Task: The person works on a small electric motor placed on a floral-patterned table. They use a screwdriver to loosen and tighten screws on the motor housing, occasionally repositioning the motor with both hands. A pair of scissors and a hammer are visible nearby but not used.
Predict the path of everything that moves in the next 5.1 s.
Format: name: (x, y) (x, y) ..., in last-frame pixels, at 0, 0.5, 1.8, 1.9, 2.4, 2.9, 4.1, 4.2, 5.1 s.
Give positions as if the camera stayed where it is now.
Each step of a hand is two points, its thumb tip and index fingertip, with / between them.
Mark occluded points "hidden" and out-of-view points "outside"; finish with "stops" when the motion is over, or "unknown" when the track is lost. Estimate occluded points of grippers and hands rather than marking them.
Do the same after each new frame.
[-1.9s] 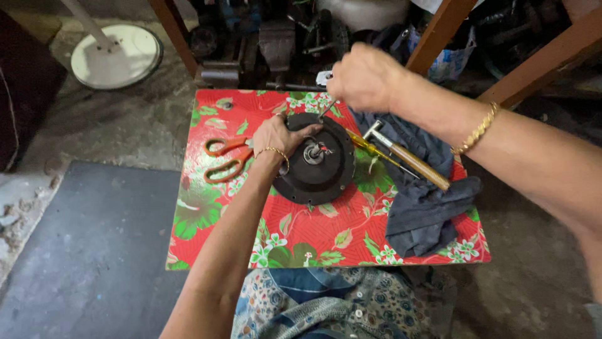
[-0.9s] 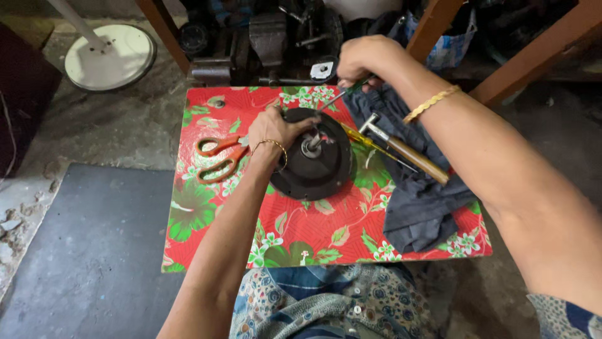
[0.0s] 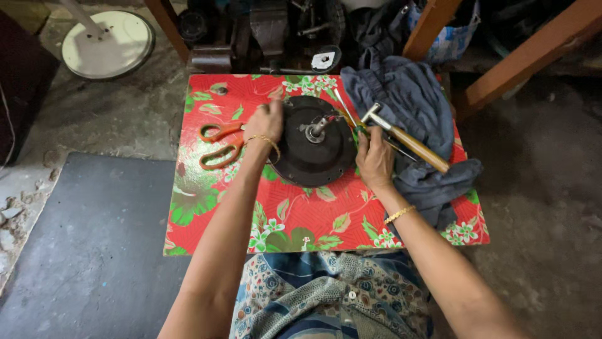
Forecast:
left hand: (276, 97)/(265, 113) (263, 108)/(258, 129) (263, 133)/(274, 130) (263, 140)/(273, 135) (304, 175)/(282, 160) (302, 164)/(285, 154) (314, 167)/(283, 133) (323, 168)/(285, 132) (308, 166)/(280, 144)

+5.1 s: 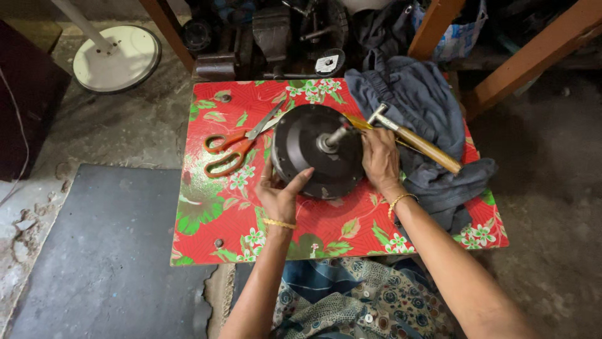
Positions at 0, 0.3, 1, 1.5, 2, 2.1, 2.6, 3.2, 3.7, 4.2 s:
round black electric motor: (318, 152) (314, 152) (305, 155) (310, 152) (304, 151) stops
wooden-handled hammer: (416, 141) (416, 141) (407, 143) (402, 126) (377, 136) (376, 141) (375, 141) (380, 159) (364, 147) (358, 150)
left hand: (308, 170)/(281, 148) (311, 171)/(263, 133) (336, 148)/(286, 110) (344, 150)/(304, 111) (338, 148)/(298, 113) (339, 149)/(299, 114) (339, 150)/(298, 116) (339, 149)/(298, 115) (337, 169)/(288, 111) (326, 171)/(297, 109)
right hand: (364, 137)/(362, 131) (359, 137)/(359, 131) (384, 141)/(387, 124) (395, 122)/(400, 118) (366, 137)/(370, 123) (364, 135)/(366, 121) (365, 136)/(367, 123) (376, 156)/(375, 139) (355, 146)/(352, 126) (349, 148)/(346, 130)

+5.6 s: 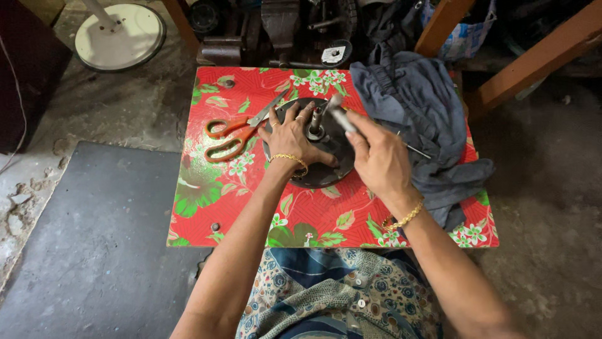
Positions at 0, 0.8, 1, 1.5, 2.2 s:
wooden-handled hammer: (357, 135) (349, 151) (357, 140) (377, 120) (422, 120)
left hand: (333, 167)/(310, 103) (334, 163)/(308, 103) (339, 161)/(304, 104) (339, 163)/(304, 104) (302, 143)/(282, 97)
right hand: (352, 133)/(352, 115) (343, 148)/(343, 128) (353, 135)/(353, 116) (372, 120)/(375, 103) (377, 128)/(373, 119)

